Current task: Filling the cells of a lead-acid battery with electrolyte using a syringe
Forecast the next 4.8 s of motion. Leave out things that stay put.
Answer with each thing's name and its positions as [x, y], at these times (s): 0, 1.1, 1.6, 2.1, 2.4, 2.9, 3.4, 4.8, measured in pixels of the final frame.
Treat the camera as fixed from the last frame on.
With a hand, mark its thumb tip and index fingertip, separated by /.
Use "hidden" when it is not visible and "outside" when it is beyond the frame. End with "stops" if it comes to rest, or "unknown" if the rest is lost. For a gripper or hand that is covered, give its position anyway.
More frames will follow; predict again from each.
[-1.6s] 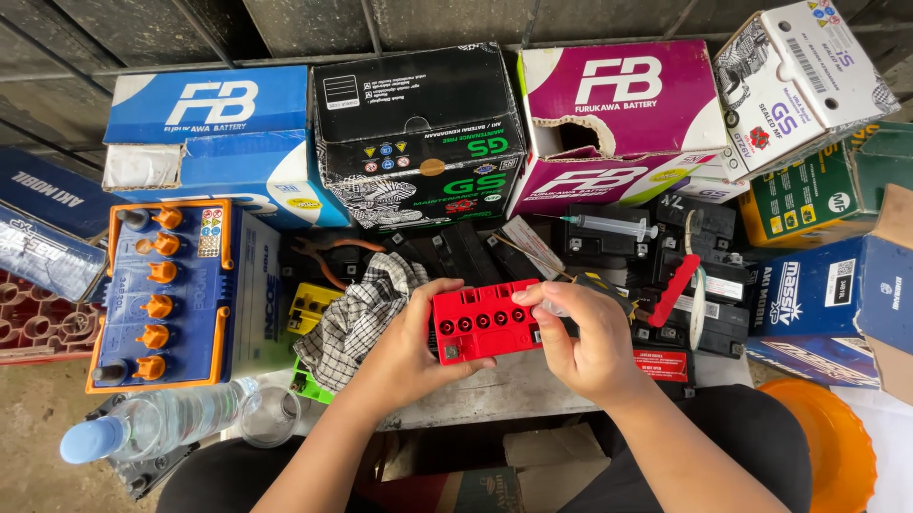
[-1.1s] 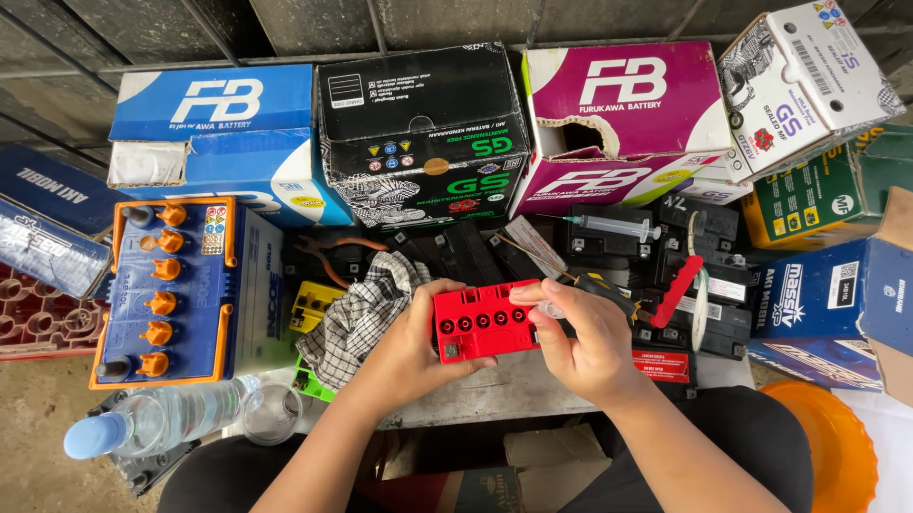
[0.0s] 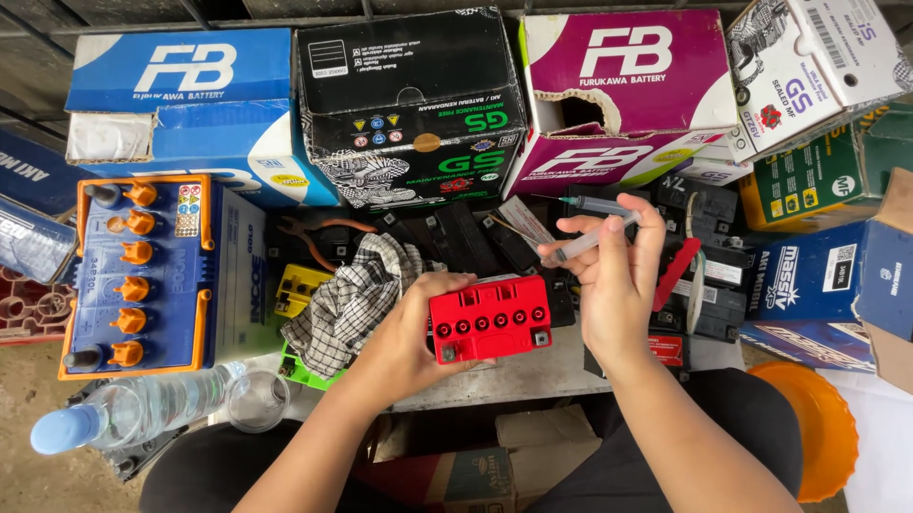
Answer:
small black battery with red top: [489, 319] [492, 315] [488, 303] [487, 302] [486, 302] [486, 300] [485, 299] [511, 293]
clear plastic syringe without needle: [592, 238] [591, 239] [600, 230] [594, 231] [599, 226] [578, 246] [551, 258] [570, 249]
left hand: [482, 362]/[461, 283] [488, 360]/[464, 282] [489, 354]/[458, 274] [489, 353]/[461, 267] [487, 353]/[460, 264] [474, 363]/[446, 248] [468, 324]/[460, 270] [487, 311]/[483, 258]
right hand: [622, 225]/[623, 200] [611, 227]/[620, 200] [603, 225]/[618, 192] [591, 233]/[623, 185] [584, 235]/[643, 182] [570, 245]/[572, 220] [554, 259]/[551, 236] [573, 246]/[568, 234]

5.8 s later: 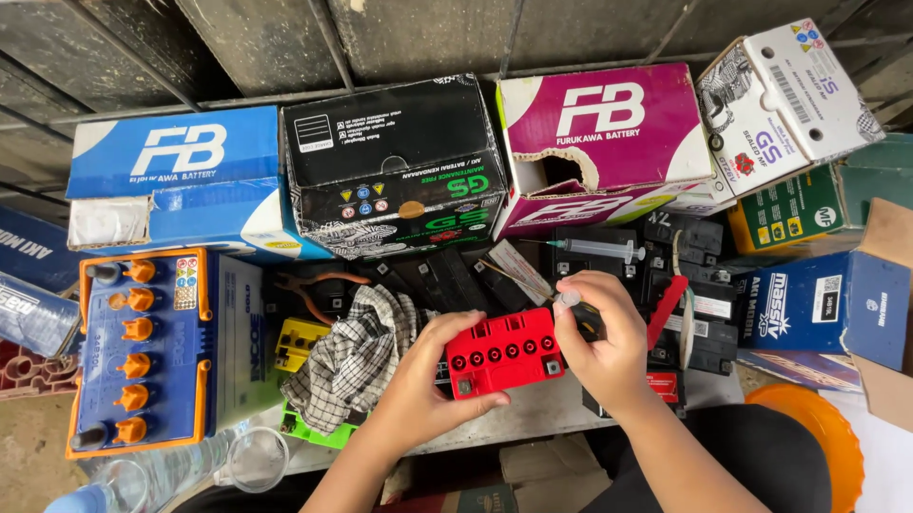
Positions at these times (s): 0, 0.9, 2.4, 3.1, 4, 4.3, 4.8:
clear plastic syringe without needle: [566, 301] [885, 462] [830, 462] [817, 467] [817, 459] [812, 455] [798, 457]
left hand: [506, 409]/[479, 320] outside [811, 475]/[806, 475] [820, 486]/[799, 468] [822, 484]/[801, 462] [809, 480]/[791, 460] [795, 476]/[780, 464]
right hand: [568, 305]/[565, 290] [892, 460]/[897, 464] [806, 470]/[834, 473] [786, 465]/[804, 464] [789, 459]/[801, 457] [790, 459]/[801, 455] [782, 460]/[791, 454]

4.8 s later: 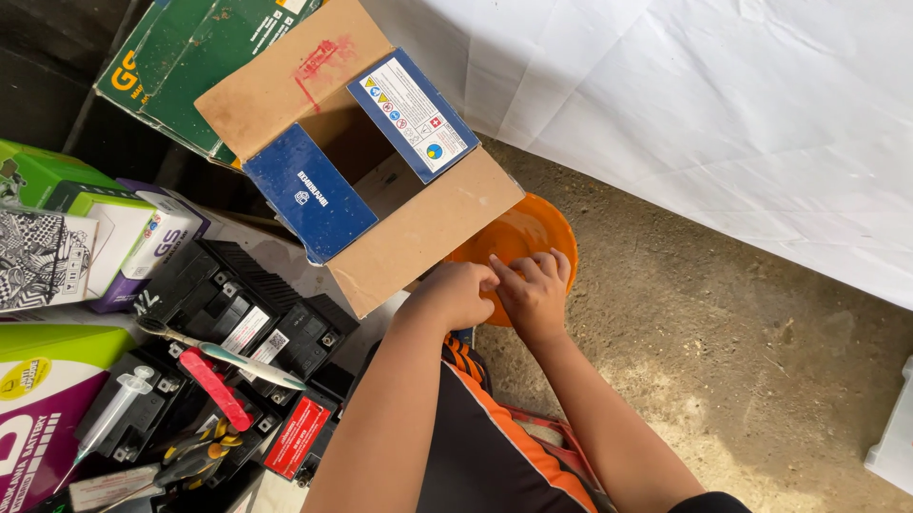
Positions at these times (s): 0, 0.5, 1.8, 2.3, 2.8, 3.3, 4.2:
clear plastic syringe without needle: [494, 265] [493, 264] [539, 275] [415, 383] outside outside outside
left hand: [484, 303]/[488, 287] [483, 306]/[491, 294] [476, 335]/[479, 301] [338, 501]/[310, 477] outside outside outside
right hand: [501, 269]/[495, 262] [503, 269]/[493, 260] [526, 279]/[532, 258] [395, 410]/[379, 384] outside outside outside

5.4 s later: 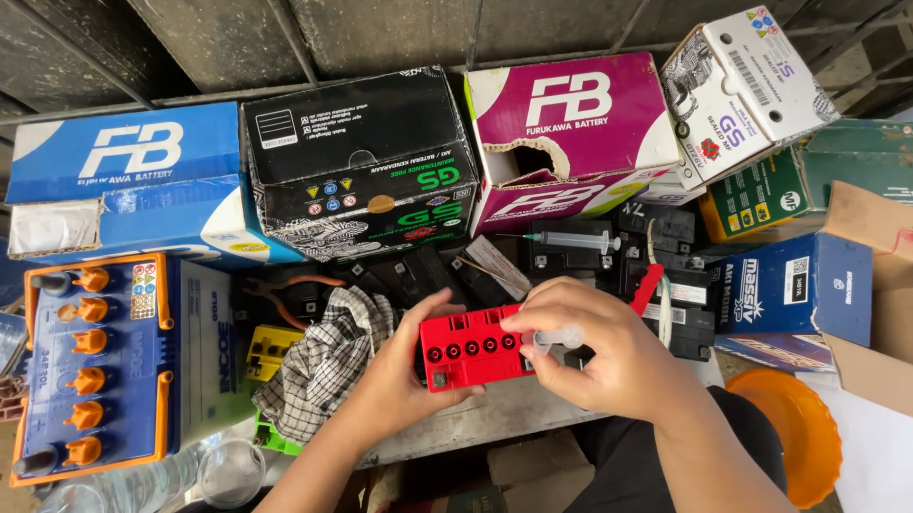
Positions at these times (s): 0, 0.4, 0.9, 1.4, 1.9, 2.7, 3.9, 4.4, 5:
clear plastic syringe without needle: [551, 338] [548, 317] [565, 318] [580, 312] [584, 310] [573, 304] stops
left hand: [479, 400]/[445, 296] [466, 384]/[439, 302] [466, 392]/[418, 276] [470, 396]/[418, 284] [470, 405]/[438, 313] [458, 401]/[426, 310] stops
right hand: [527, 346]/[506, 326] [504, 385]/[492, 269] [511, 378]/[477, 287] [515, 375]/[483, 302] [514, 379]/[484, 304] [530, 327]/[638, 229] [536, 325]/[606, 264] [542, 315]/[606, 267] [543, 314]/[601, 272]

